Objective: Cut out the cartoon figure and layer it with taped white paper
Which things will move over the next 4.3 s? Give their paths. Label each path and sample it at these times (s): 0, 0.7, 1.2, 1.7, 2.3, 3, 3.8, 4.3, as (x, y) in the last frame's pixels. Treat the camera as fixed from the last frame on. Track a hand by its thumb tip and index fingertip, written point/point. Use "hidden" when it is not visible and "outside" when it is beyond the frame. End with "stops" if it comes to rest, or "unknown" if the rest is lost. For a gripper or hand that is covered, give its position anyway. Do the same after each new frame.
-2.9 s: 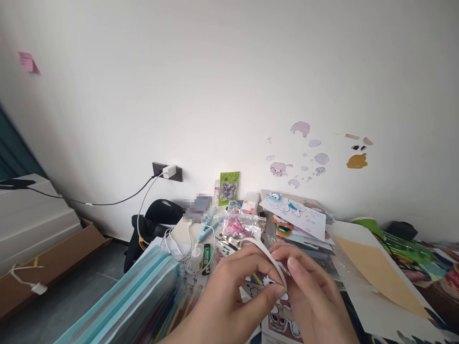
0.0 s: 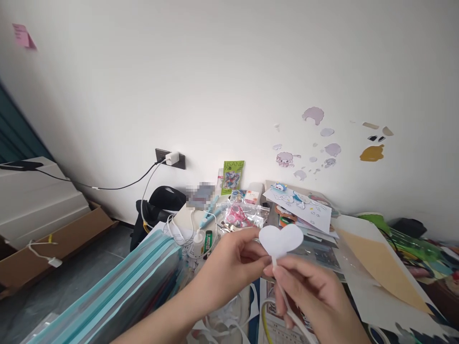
white cartoon figure paper cutout: (280, 243) (280, 251) (279, 249) (273, 263) (267, 282) (265, 265) (273, 272) (274, 272)
thin white tape roll with yellow core: (285, 327) (304, 332) (303, 331) (372, 331) outside (299, 330) (292, 321) (294, 322)
left hand: (290, 271)/(278, 257) (272, 263)/(284, 288) (271, 248)/(258, 273) (262, 272)/(267, 267) (280, 272)/(266, 273) (279, 251)/(272, 250) (286, 247)/(294, 257) (288, 249)/(294, 262)
right hand: (273, 259)/(264, 280) (275, 248)/(265, 267) (271, 247)/(261, 266) (329, 269)/(326, 295) (283, 286)/(297, 328) (278, 264)/(273, 286) (277, 257)/(275, 282) (277, 257)/(273, 277)

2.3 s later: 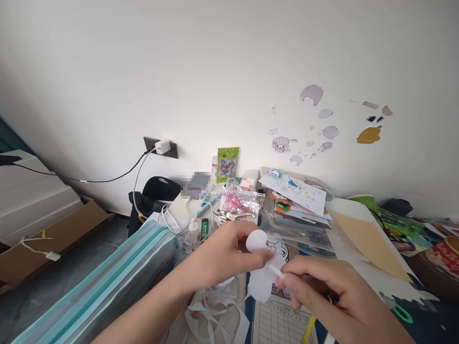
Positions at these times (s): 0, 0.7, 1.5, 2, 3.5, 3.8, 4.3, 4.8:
white cartoon figure paper cutout: (263, 267) (260, 250) (268, 257) (270, 257) (272, 240) (272, 239) (270, 241) (264, 242)
thin white tape roll with yellow core: (319, 325) (294, 311) (287, 303) (289, 303) (291, 310) (294, 308) (304, 313) (294, 298)
left hand: (275, 256)/(261, 258) (274, 236)/(267, 235) (281, 232)/(289, 241) (283, 234)/(289, 246) (274, 231)/(271, 259) (273, 230)/(268, 259) (272, 229)/(271, 255) (265, 220)/(263, 243)
right hand: (278, 270)/(292, 309) (274, 248)/(268, 270) (272, 242)/(270, 266) (272, 242)/(269, 261) (266, 247)/(270, 265) (268, 244)/(271, 265) (272, 246)/(283, 275) (275, 241)/(280, 272)

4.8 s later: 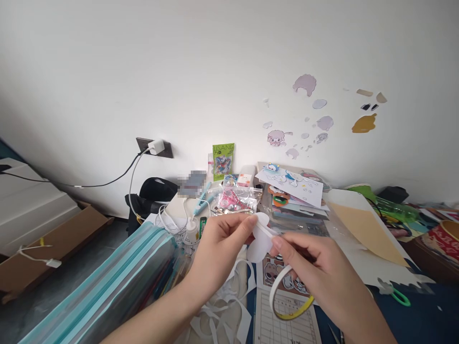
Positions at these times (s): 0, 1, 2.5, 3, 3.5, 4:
white cartoon figure paper cutout: (260, 238) (260, 236) (260, 229) (257, 231) (251, 269) (233, 300)
thin white tape roll with yellow core: (292, 291) (290, 282) (307, 303) (294, 282) (299, 270) (303, 256)
left hand: (260, 215)/(259, 239) (262, 216)/(261, 243) (266, 226)/(277, 239) (265, 228)/(282, 236) (254, 231)/(258, 226) (260, 306)/(263, 283)
right hand: (271, 236)/(278, 266) (271, 231)/(280, 259) (277, 238)/(306, 267) (282, 233)/(309, 269) (287, 250)/(278, 239) (277, 270)/(262, 254)

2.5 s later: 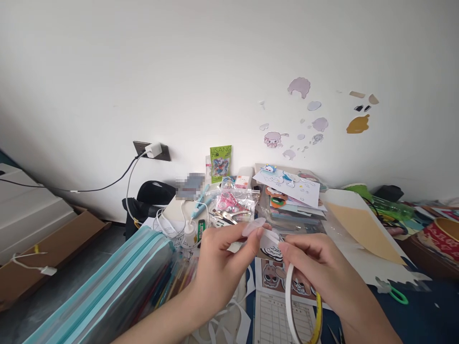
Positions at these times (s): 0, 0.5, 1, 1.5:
white cartoon figure paper cutout: (257, 231) (253, 233) (247, 272) (230, 303)
thin white tape roll with yellow core: (303, 304) (291, 284) (295, 271) (299, 257)
left hand: (262, 228)/(274, 241) (260, 230)/(278, 238) (249, 233)/(254, 228) (257, 308)/(259, 285)
right hand: (274, 239)/(303, 268) (279, 234)/(305, 270) (283, 252)/(274, 240) (273, 272)/(259, 256)

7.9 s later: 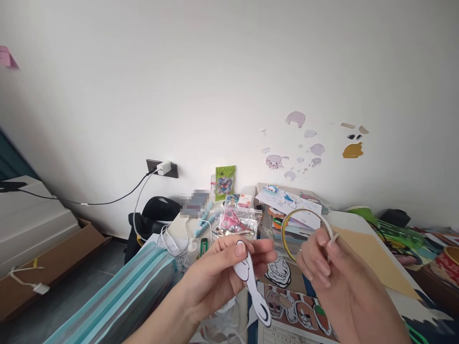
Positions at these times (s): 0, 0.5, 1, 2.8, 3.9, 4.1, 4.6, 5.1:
white cartoon figure paper cutout: (250, 280) (265, 266) (268, 242) (255, 241) (261, 310) (270, 339) outside outside
thin white tape roll with yellow core: (306, 236) (276, 261) (288, 244) (272, 257) outside outside outside outside
left hand: (251, 245)/(252, 251) (262, 261)/(261, 278) (263, 240)/(260, 244) (261, 235)/(254, 249) (259, 301)/(270, 289) (269, 324)/(279, 279) outside/(284, 299) outside/(277, 301)
right hand: (328, 234)/(322, 253) (275, 278)/(259, 260) (275, 248)/(293, 263) (299, 255)/(291, 236) unknown

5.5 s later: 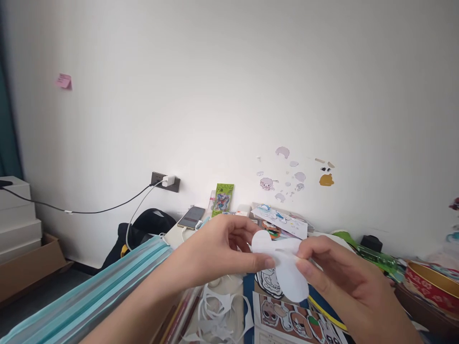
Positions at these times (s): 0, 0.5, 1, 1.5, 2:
white cartoon figure paper cutout: (283, 264) (282, 240) (265, 228) (264, 234) (268, 238)
thin white tape roll with yellow core: (327, 311) (316, 293) (315, 298) (296, 303) (277, 305)
left hand: (278, 265)/(268, 249) (280, 239)/(273, 240) (260, 226)/(263, 239) (273, 229)/(278, 244) (270, 229)/(281, 261)
right hand: (296, 255)/(301, 272) (294, 244)/(295, 259) (292, 247)/(296, 267) (277, 242)/(279, 263) (275, 241)/(277, 265)

